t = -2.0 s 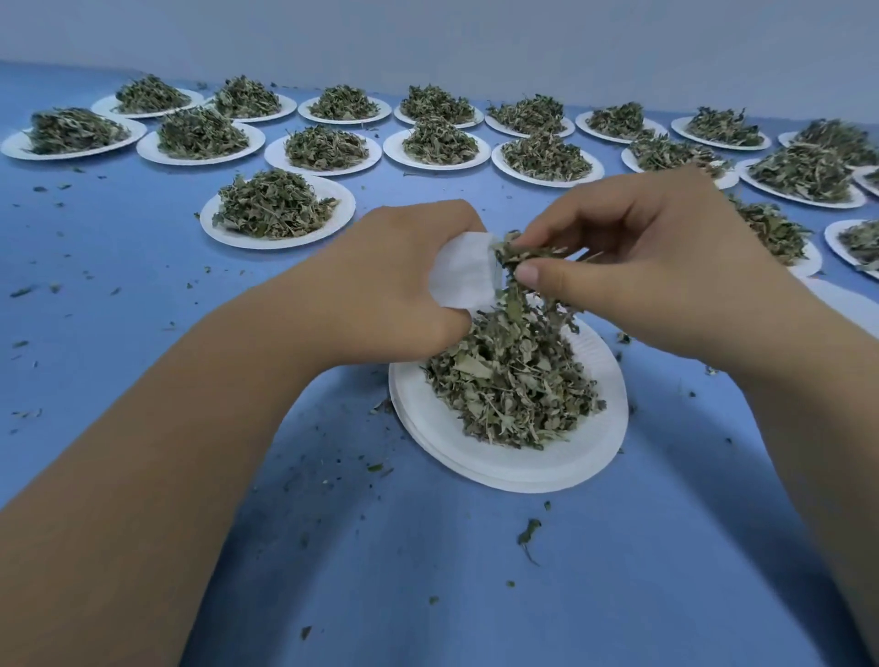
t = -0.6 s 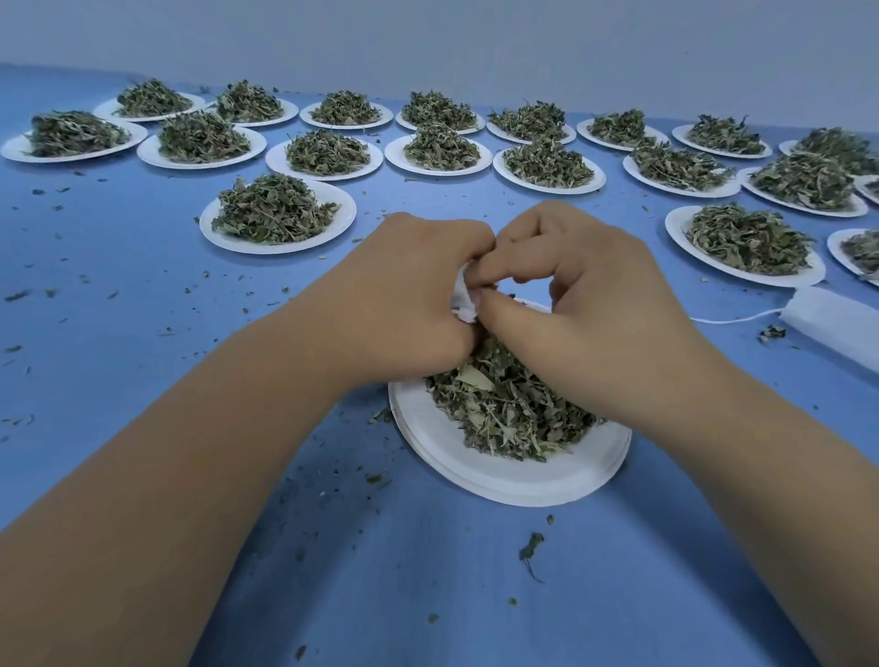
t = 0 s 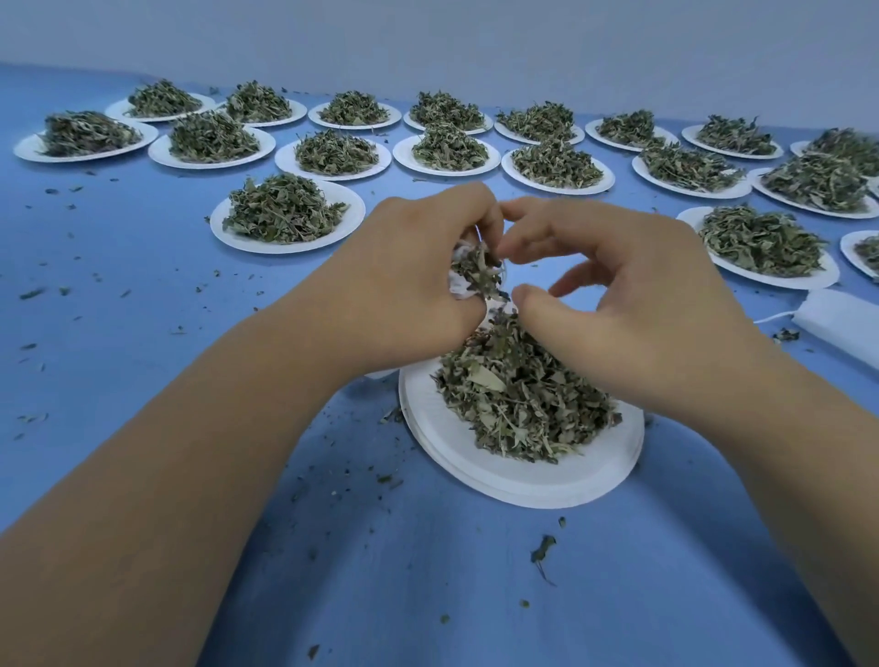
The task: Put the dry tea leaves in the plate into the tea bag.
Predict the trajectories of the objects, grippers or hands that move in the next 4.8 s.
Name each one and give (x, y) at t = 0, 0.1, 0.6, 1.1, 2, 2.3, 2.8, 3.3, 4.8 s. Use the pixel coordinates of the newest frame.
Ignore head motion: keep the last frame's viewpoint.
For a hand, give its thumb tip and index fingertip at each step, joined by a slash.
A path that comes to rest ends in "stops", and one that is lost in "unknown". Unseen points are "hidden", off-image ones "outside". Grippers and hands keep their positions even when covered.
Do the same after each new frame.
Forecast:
white tea bag: (467, 272) (467, 265) (477, 284) (486, 288) (476, 271) (449, 265) (467, 262) (468, 263) (412, 232)
pinch of dry tea leaves: (479, 268) (475, 260) (484, 274) (493, 275) (507, 275) (484, 275) hidden hidden hidden
left hand: (478, 293)/(494, 245) (475, 286)/(482, 234) (478, 300)/(525, 203) (493, 304)/(541, 197) (503, 312)/(509, 185) (452, 297)/(444, 283) (489, 286)/(479, 271) (498, 294)/(482, 280) (471, 275)/(444, 89)
right hand: (516, 288)/(492, 252) (494, 299)/(507, 242) (497, 287)/(480, 299) (523, 321)/(491, 334) (546, 235)/(538, 221) (565, 216)/(565, 208) (513, 275)/(481, 272) (488, 299)/(454, 301) (421, 203)/(380, 204)

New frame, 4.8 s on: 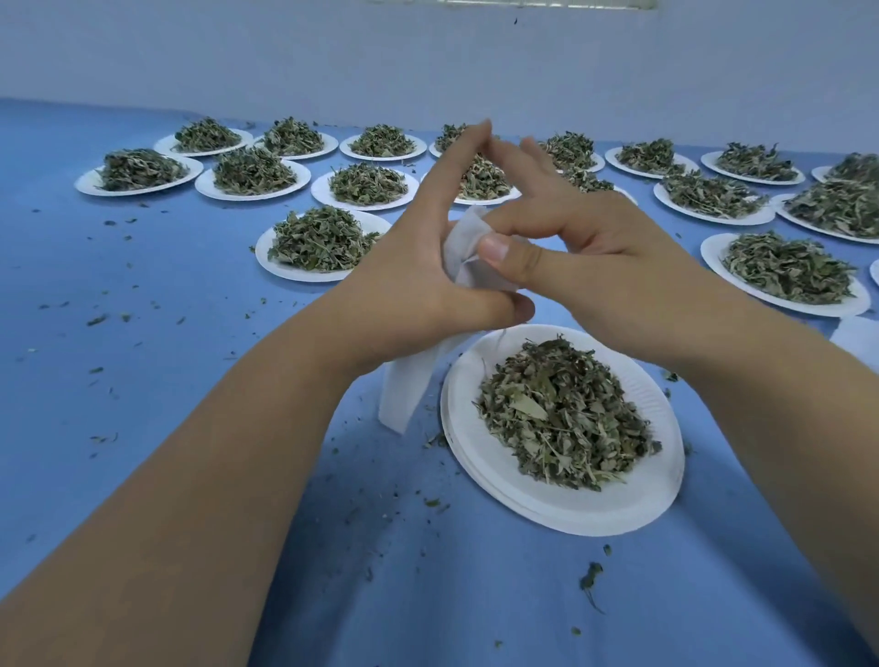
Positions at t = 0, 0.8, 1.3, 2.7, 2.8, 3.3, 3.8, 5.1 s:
white tea bag: (460, 268) (482, 251) (495, 264) (487, 258) (488, 250) (488, 236) (483, 286) (515, 308)
left hand: (514, 307)/(489, 136) (491, 300)/(520, 219) (478, 318)/(509, 221) (465, 294)/(471, 243) (442, 289)/(454, 243) (458, 284)/(454, 263) (417, 306)/(442, 283) (476, 324)/(485, 304)
right hand: (473, 243)/(436, 245) (511, 254)/(524, 233) (525, 273)/(522, 251) (501, 287)/(512, 290) (514, 271)/(524, 274) (574, 411)/(534, 356) (589, 341)/(578, 308) (570, 321)/(569, 291)

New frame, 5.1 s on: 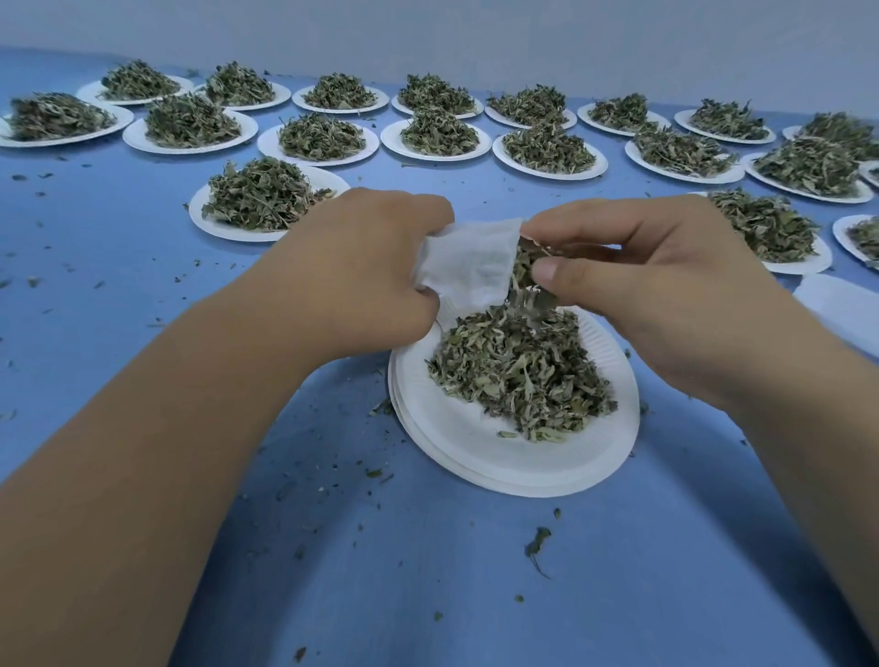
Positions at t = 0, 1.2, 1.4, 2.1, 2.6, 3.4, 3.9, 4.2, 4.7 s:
white tea bag: (467, 264) (477, 262) (470, 255) (469, 265) (470, 269) (478, 260) (483, 232) (487, 225) (481, 200)
left hand: (426, 283)/(434, 259) (496, 291)/(474, 280) (493, 283)/(473, 272) (484, 282)/(452, 285) (486, 256)/(454, 281) (497, 287)/(511, 232) (498, 295)/(512, 154) (457, 288)/(460, 211) (471, 258)/(470, 209)
right hand: (521, 275)/(517, 239) (532, 291)/(491, 227) (528, 278)/(510, 219) (486, 321)/(449, 272) (483, 337)/(446, 262) (480, 322)/(476, 318) (514, 255)/(485, 242) (544, 273)/(495, 225) (540, 255)/(529, 206)

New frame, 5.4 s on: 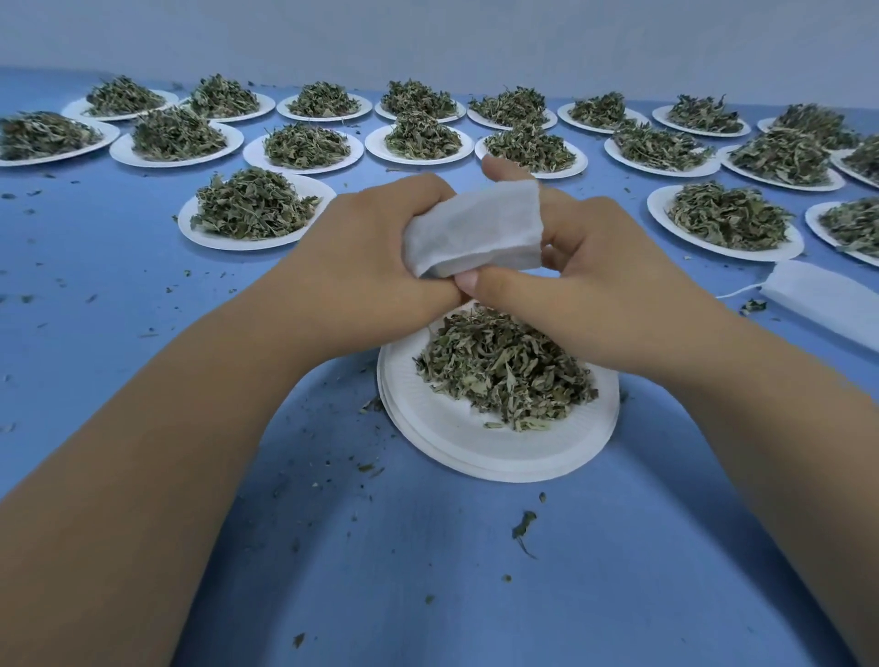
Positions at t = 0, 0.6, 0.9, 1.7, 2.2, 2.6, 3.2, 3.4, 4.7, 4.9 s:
white tea bag: (472, 231) (423, 218) (425, 214) (417, 212) (420, 221) (419, 237) (429, 254) (433, 256) (439, 248) (436, 248)
clump of dry tea leaves: hidden hidden hidden (502, 231) (496, 240) (499, 241) (483, 276) (481, 280) (466, 272) (463, 271)
left hand: (476, 276)/(469, 236) (431, 251)/(404, 244) (441, 243)/(399, 243) (415, 249)/(404, 208) (419, 272)/(412, 225) (404, 288)/(426, 231) (451, 285)/(446, 255) (459, 279)/(444, 265) (451, 271)/(482, 169) (468, 268)/(485, 163)
right hand: (466, 284)/(450, 263) (457, 370)/(440, 317) (447, 385)/(426, 328) (496, 212)/(492, 189) (494, 220)/(493, 198) (498, 222)/(499, 198) (468, 260)/(465, 239) (468, 260)/(464, 235) (458, 286)/(415, 295) (489, 270)/(439, 274)

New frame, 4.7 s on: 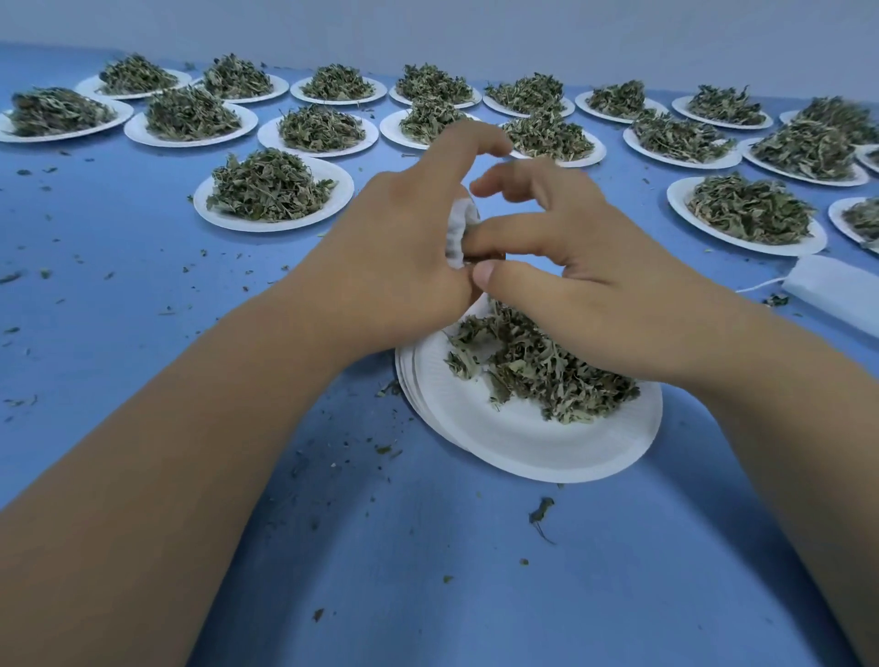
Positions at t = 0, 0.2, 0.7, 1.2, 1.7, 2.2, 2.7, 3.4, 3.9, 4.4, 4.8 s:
white tea bag: (460, 231) (457, 232) (462, 229) (454, 229) (464, 238) (474, 186) (486, 178) (496, 192) (490, 189) (433, 130) (471, 169)
clump of dry tea leaves: (490, 255) (487, 253) (475, 238) hidden hidden hidden hidden hidden hidden hidden hidden
left hand: (471, 255)/(507, 151) (489, 252)/(511, 144) (489, 246)/(511, 136) (492, 246)/(518, 127) (489, 254)/(530, 114) (472, 266)/(484, 122) (435, 230)/(438, 215) (461, 236)/(457, 224) (450, 230)/(452, 214) (433, 188)/(411, 174) (462, 220)/(434, 220)
right hand: (481, 269)/(436, 277) (513, 253)/(462, 256) (496, 252)/(489, 245) (487, 252)/(452, 248) (513, 301)/(435, 258) (515, 182)/(498, 177) (515, 197)/(497, 196) (485, 229)/(485, 230) (507, 214)/(502, 186) (559, 154)/(547, 146) (467, 380)/(484, 259)

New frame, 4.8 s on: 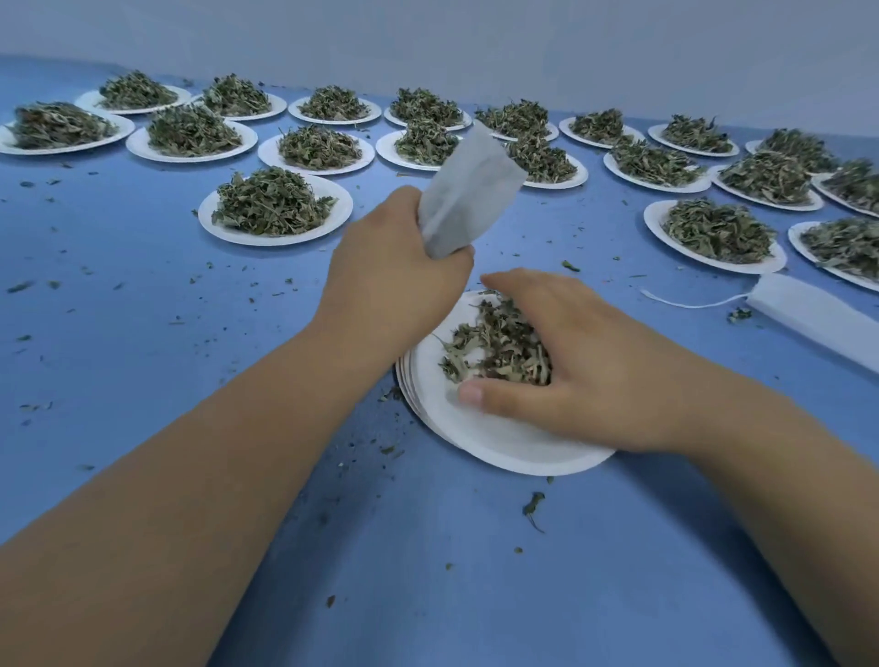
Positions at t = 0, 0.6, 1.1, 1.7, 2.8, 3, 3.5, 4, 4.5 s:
white tea bag: (467, 193) (475, 222) (453, 206) (455, 209) (469, 224) (469, 216) (490, 239) (479, 234) (505, 266)
pile of dry tea leaves: (503, 347) (503, 340) (492, 337) (485, 357) (575, 338) (592, 269) (599, 171) (541, 179) (547, 195)
left hand: (458, 239)/(432, 238) (459, 263)/(439, 262) (448, 251)/(436, 246) (446, 257)/(431, 250) (446, 269)/(431, 258) (440, 261)/(433, 235) (486, 274)/(461, 225) (493, 257)/(464, 212) (535, 283)/(494, 252)
right hand: (466, 384)/(479, 274) (486, 345)/(468, 317) (459, 342)/(452, 299) (449, 399)/(446, 338) (491, 322)/(567, 371) (564, 153)/(562, 219) (679, 76)/(618, 123) (590, 183)/(611, 139) (528, 207)/(575, 184)

